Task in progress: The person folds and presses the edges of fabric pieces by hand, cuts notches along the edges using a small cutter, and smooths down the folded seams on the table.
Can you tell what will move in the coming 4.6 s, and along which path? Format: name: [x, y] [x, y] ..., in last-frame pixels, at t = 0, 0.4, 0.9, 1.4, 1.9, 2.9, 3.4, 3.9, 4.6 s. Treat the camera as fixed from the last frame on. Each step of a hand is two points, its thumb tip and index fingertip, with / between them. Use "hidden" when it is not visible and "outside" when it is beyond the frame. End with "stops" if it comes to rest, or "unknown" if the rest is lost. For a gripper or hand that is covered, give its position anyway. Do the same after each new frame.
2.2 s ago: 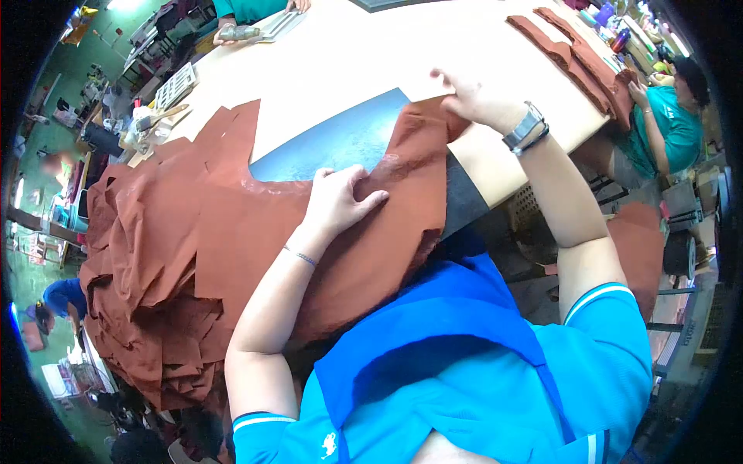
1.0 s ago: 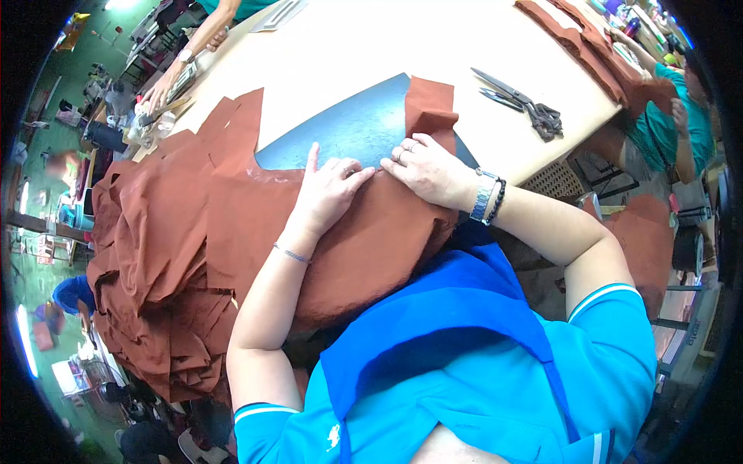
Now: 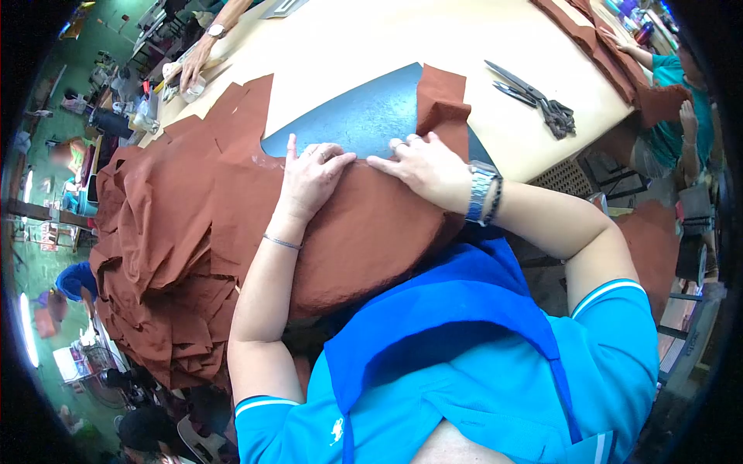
rust-brown U-shaped fabric piece: [339, 232] [345, 223] [416, 185] [399, 198] [395, 205] [399, 189] [403, 184] [396, 175] [407, 184]
left hand: [340, 165]/[349, 157] [310, 210]/[305, 182] [422, 227]/[390, 172] [352, 165]/[350, 158] [348, 171]/[348, 164] [313, 216]/[316, 209] [294, 224]/[302, 218] [289, 224]/[292, 216] [276, 273]/[267, 261]
right hand: [402, 170]/[381, 155] [449, 146]/[450, 143] [400, 104]/[389, 100] [391, 124]/[375, 115] [384, 160]/[375, 110] [354, 237]/[338, 193] [360, 261]/[324, 206] [353, 268]/[313, 211] outside

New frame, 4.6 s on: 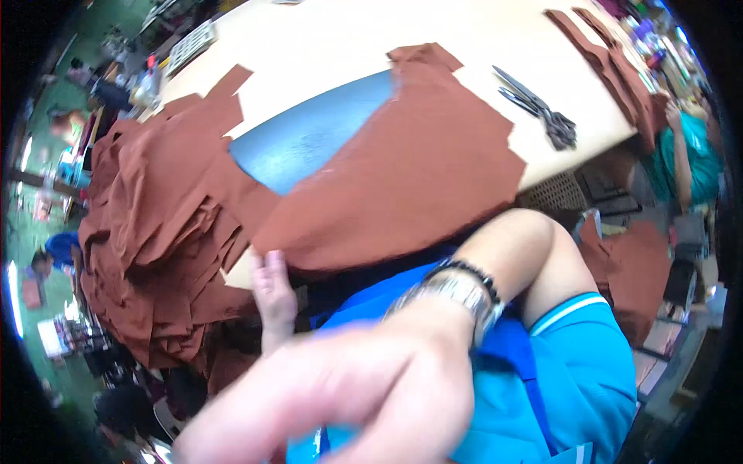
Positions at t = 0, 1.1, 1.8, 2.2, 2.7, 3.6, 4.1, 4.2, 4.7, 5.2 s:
rust-brown U-shaped fabric piece: [401, 180] [250, 392] [243, 398] [196, 407] stops
rust-brown U-shaped fabric piece: [163, 180] [163, 180] [163, 180] [163, 180] [152, 177] [333, 173] [349, 166] stops
rust-brown fabric piece: hidden hidden hidden hidden hidden [151, 207] [149, 229] [146, 234] [95, 192] [143, 194]
left hand: [261, 259]/[253, 246] [219, 378]/[213, 384] [228, 356]/[228, 357] [178, 279]/[161, 273] [186, 141]/[194, 141] [262, 224]/[234, 212] [204, 235]/[203, 217] [162, 225]/[164, 206] [43, 184]/[37, 169] [327, 240]/[306, 199]
right hand: outside outside [410, 152]/[410, 154] [406, 157]/[409, 157] [407, 156]/[409, 154] [349, 129]/[346, 92] [370, 108]/[381, 74] stops

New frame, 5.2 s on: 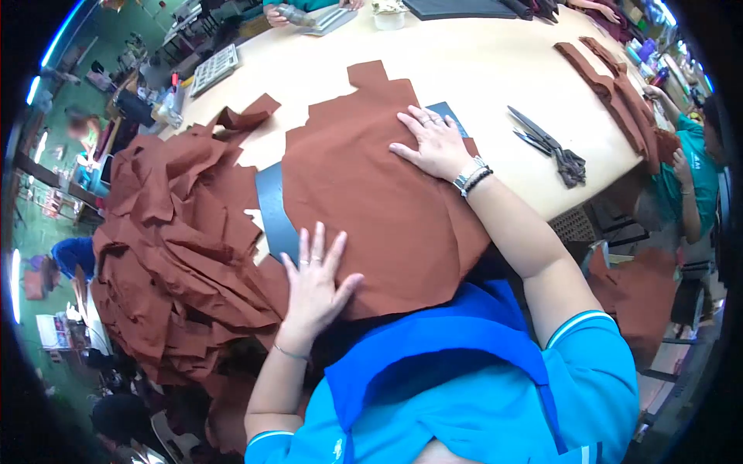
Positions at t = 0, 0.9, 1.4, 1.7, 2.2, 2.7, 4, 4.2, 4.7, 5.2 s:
rust-brown U-shaped fabric piece: [371, 203] [384, 179] [357, 133] [353, 125] [372, 111] [360, 100] [357, 101] [359, 101] [368, 103] [376, 92]
small black thread snips: [533, 143] [533, 143] [533, 143] [533, 143] [533, 143] [542, 136] [381, 167] [378, 169] [379, 170] [383, 161]
left hand: [352, 275]/[333, 235] [384, 269]/[372, 227] [313, 190]/[281, 163] [298, 231]/[264, 222] [288, 200]/[273, 189] [344, 174]/[340, 161] [333, 167]/[333, 159] [334, 170]/[333, 160] [333, 170]/[330, 158] [326, 182]/[320, 169]
right hand: [396, 147]/[407, 114] [406, 139]/[423, 109] [454, 143]/[469, 109] [471, 109]/[472, 95] [527, 123]/[532, 115] [533, 129]/[531, 122] [376, 152]/[369, 175] [371, 153]/[366, 177] [372, 155]/[368, 179] [376, 159]/[377, 172]

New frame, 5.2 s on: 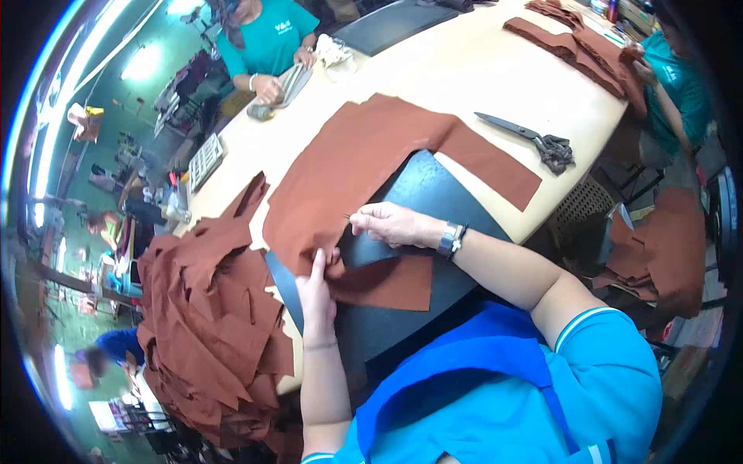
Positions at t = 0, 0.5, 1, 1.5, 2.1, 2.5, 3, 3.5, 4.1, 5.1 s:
rust-brown U-shaped fabric piece: [339, 157] [322, 195] [319, 191] [320, 187] [323, 185] [323, 186] [324, 185] [321, 204] [284, 255] [323, 284]
small black thread snips: [362, 220] [377, 220] [391, 220] [389, 219] [386, 221] [385, 222] [384, 219] [444, 175] [501, 133] [501, 133]
left hand: [320, 253]/[313, 241] [331, 272]/[320, 252] [356, 211]/[352, 213] [354, 209]/[351, 212] [354, 210]/[351, 212] [353, 211]/[350, 213] [358, 212]/[354, 213] [311, 258]/[308, 231] [354, 289]/[314, 265] [400, 245]/[402, 237]
right hand: [354, 221]/[361, 232] [365, 201]/[363, 208] [381, 199]/[371, 222] [379, 200]/[370, 220] [376, 202]/[370, 222] [375, 204]/[369, 224] [377, 203]/[370, 223] [469, 142]/[473, 133] [428, 256]/[421, 212] [428, 229]/[422, 227]

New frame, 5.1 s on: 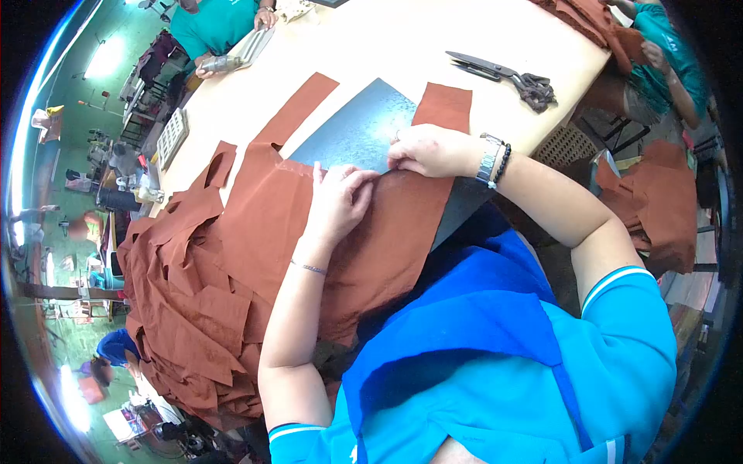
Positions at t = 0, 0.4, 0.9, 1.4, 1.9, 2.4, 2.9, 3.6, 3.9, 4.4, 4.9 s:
rust-brown U-shaped fabric piece: [296, 238] [294, 242] [308, 248] [315, 251] [319, 252] [340, 249] [411, 202] [401, 213] [393, 226] [388, 209] [387, 219]
left hand: [374, 188]/[375, 180] [359, 190]/[368, 185] [347, 193]/[355, 187] [324, 186]/[332, 183] [323, 182]/[330, 176] [302, 239]/[276, 219] [392, 250]/[360, 209] [345, 217]/[345, 209] [344, 220]/[343, 210] [332, 249]/[333, 240] [316, 261]/[316, 253]
right hand: [403, 168]/[396, 167] [412, 177]/[406, 175] [397, 195]/[388, 183] [390, 193]/[374, 184] [373, 189]/[349, 179] [420, 169]/[415, 168] [377, 166]/[361, 151] [377, 230]/[353, 183] [371, 204]/[360, 157] [367, 259]/[339, 217] [356, 263]/[332, 232]

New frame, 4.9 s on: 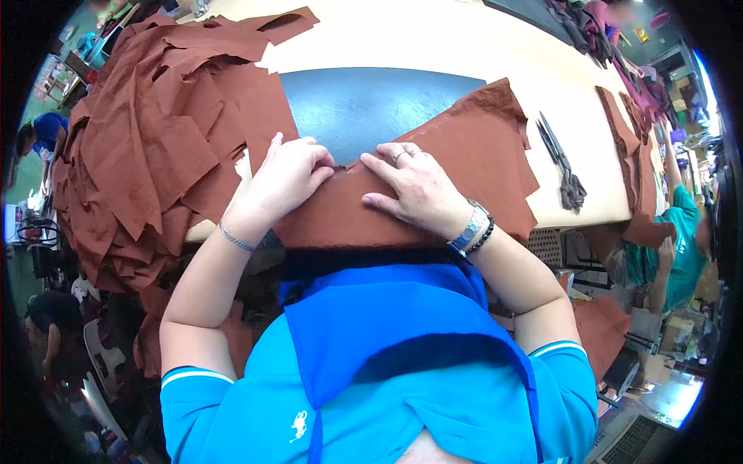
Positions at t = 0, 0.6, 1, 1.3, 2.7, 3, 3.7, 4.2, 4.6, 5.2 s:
rust-brown U-shaped fabric piece: [424, 186] [410, 182] [409, 182] [411, 181] [397, 223] [193, 269] [176, 354] [188, 353] [195, 344] [167, 344]
left hand: [328, 171]/[331, 164] [306, 169]/[316, 167] [297, 165]/[304, 164] [298, 165]/[304, 163] [240, 271]/[251, 232] [82, 329]/[84, 312] [174, 292]/[167, 298] [185, 303]/[163, 297] [170, 296]/[163, 294] [189, 272]/[163, 271]
right hand: [368, 200]/[368, 157] [356, 218]/[347, 166] [353, 221]/[339, 167] [341, 228]/[327, 171] outside [377, 153]/[333, 149] [398, 117]/[382, 125] [399, 116]/[385, 123] [400, 115]/[388, 124] [392, 121]/[383, 131]

